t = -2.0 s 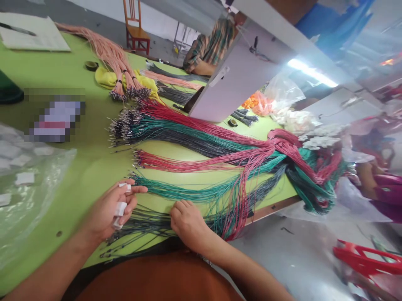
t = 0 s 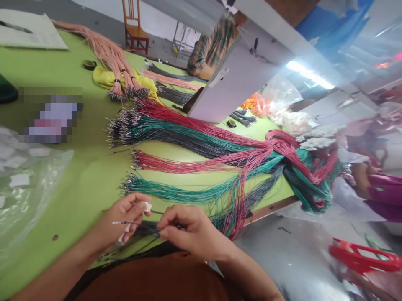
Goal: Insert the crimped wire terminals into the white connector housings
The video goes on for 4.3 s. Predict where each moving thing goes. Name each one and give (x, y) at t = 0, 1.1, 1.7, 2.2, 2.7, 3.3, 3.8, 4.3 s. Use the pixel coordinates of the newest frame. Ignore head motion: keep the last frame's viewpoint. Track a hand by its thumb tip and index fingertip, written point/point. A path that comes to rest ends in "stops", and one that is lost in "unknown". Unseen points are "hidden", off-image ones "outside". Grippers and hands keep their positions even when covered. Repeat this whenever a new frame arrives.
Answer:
white connector housing: (148, 207) (149, 207) (144, 209) (144, 211) (153, 216) (144, 211) (143, 203) (149, 211)
white connector housing: (121, 239) (125, 238) hidden hidden hidden (120, 240) (121, 238) (129, 242)
black crimped wire: (141, 223) (157, 209) (153, 210) (162, 212) (168, 215) (162, 213) (161, 197) (166, 219)
green crimped wire: hidden hidden hidden hidden (172, 200) (167, 188) (174, 219) (178, 190)
left hand: (147, 200)/(149, 201) (149, 200)/(151, 201) (153, 205)/(151, 210) (153, 209)/(152, 216) (159, 214)/(160, 211) (148, 202)/(155, 203) (144, 198)/(147, 200) (154, 207)/(154, 208)
right hand: (166, 221)/(163, 224) (163, 206)/(162, 211) (158, 210)/(155, 216) (167, 200)/(166, 205) (177, 200)/(173, 203) (177, 190)/(174, 192) (178, 215)/(176, 218) (184, 190)/(183, 179)

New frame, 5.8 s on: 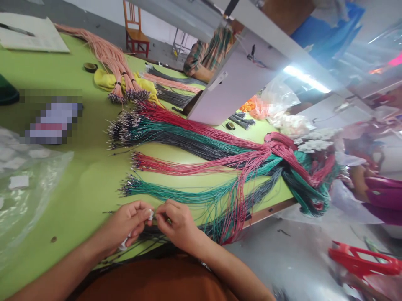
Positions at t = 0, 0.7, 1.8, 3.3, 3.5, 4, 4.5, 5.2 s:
white connector housing: (150, 215) (150, 210) (151, 216) (204, 230) hidden hidden hidden hidden
white connector housing: hidden hidden hidden (125, 220) (116, 209) (108, 191) (104, 183) (145, 216)
white connector housing: (123, 245) (126, 242) (125, 245) (119, 239) (113, 222) (103, 213) (105, 208) (129, 236)
green crimped wire: (156, 217) (168, 211) (169, 218) hidden hidden hidden hidden hidden
red crimped wire: hidden (188, 172) (175, 204) hidden hidden hidden hidden hidden
black crimped wire: hidden hidden hidden hidden hidden (171, 223) (179, 227) (151, 234)
left hand: (154, 208)/(151, 214) (153, 205)/(152, 206) (155, 210)/(155, 210) (141, 199)/(144, 198) (127, 194)/(132, 188) (116, 187)/(119, 183) (115, 184)/(111, 176) (149, 204)/(150, 208)
right hand: (159, 214)/(156, 220) (191, 173)/(187, 175) (184, 200)/(181, 203) (203, 228)/(200, 238) (198, 245)/(199, 254) (179, 220)/(177, 225) (188, 227)/(186, 231) (162, 234)/(161, 237)

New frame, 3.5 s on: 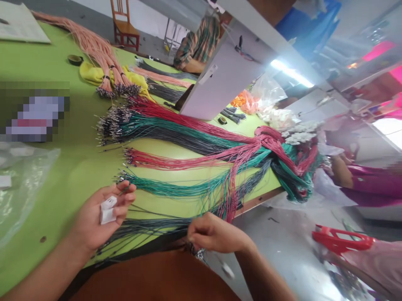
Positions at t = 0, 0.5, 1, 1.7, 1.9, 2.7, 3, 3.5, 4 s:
white connector housing: (109, 203) (101, 186) (96, 177) (140, 209) (140, 199) (144, 202) stops
white connector housing: (107, 217) (96, 208) (98, 202) (125, 229) (122, 224) (124, 225) stops
black crimped wire: hidden (167, 215) (175, 218) (146, 225) (153, 200) (151, 202) (148, 207) (162, 209) (158, 208)
green crimped wire: hidden hidden hidden hidden hidden hidden hidden (164, 190) (158, 197)
left hand: (120, 189)/(126, 183) (108, 182)/(112, 177) (107, 178)/(103, 170) (143, 197)/(145, 201) (142, 194)/(145, 194) (145, 197)/(149, 197) (147, 199)/(150, 201) stops
right hand: (193, 233)/(194, 241) (174, 212)/(173, 217) (183, 217)/(181, 221) (157, 224)/(157, 227) (161, 199)/(158, 202) (159, 203)/(155, 208) (151, 208)/(149, 214) (168, 188)/(167, 192) (160, 197)/(158, 199)

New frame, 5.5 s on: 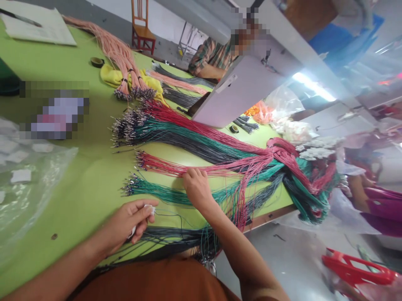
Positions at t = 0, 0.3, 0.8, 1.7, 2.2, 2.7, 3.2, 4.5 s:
white connector housing: (132, 232) (132, 232) (133, 231) (132, 232) (133, 235) (120, 206) (126, 203) (152, 211)
red crimped wire: (180, 174) (186, 175) (187, 179) (162, 210) (158, 213) hidden hidden hidden
black crimped wire: hidden hidden hidden hidden hidden (172, 230) (175, 296) (168, 212)
left hand: (155, 205)/(158, 202) (155, 205)/(158, 201) (156, 206)/(159, 202) (155, 206)/(155, 207) (157, 208)/(156, 212) (130, 190)/(134, 186) (133, 193)/(137, 189) (153, 204)/(153, 205)
right hand: (184, 177)/(182, 181) (188, 174)/(187, 177) (191, 184)/(187, 186) (168, 207)/(165, 214) (163, 210)/(160, 216) (178, 230)/(178, 234) (184, 290)/(180, 290) (173, 211)/(170, 216)

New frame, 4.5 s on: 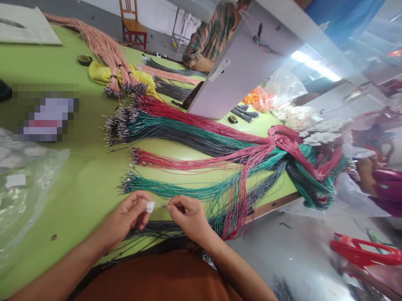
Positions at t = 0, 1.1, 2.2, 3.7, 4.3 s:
white connector housing: (150, 207) (151, 209) (151, 215) (150, 212) (149, 206)
black crimped wire: (166, 207) (158, 210) (168, 219) hidden hidden
green crimped wire: hidden hidden (171, 191) (151, 224) (160, 204)
left hand: (149, 200)/(150, 201) (157, 210)/(154, 207) (157, 209)/(157, 201) (157, 207)/(155, 207) (152, 200)/(150, 202)
right hand: (171, 205)/(168, 211) (165, 208)/(162, 215) (176, 192)/(174, 195) (165, 211)/(164, 215) (169, 203)/(167, 208)

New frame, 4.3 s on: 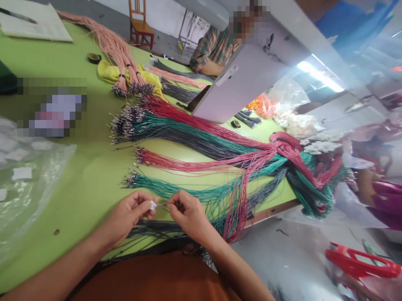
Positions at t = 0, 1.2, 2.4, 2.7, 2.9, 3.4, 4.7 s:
red crimped wire: hidden (174, 175) (163, 206) (159, 208) (160, 208) hidden hidden
left hand: (156, 200)/(153, 201) (156, 200)/(153, 202) (156, 202)/(154, 202) (156, 203)/(156, 205) (158, 203)/(156, 205) (144, 188)/(146, 201) unknown
right hand: (172, 204)/(169, 208) (184, 178)/(182, 181) (171, 204)/(170, 211) (166, 206)/(164, 214) (161, 205)/(160, 213) (247, 253)/(242, 263) (194, 233)/(192, 237)

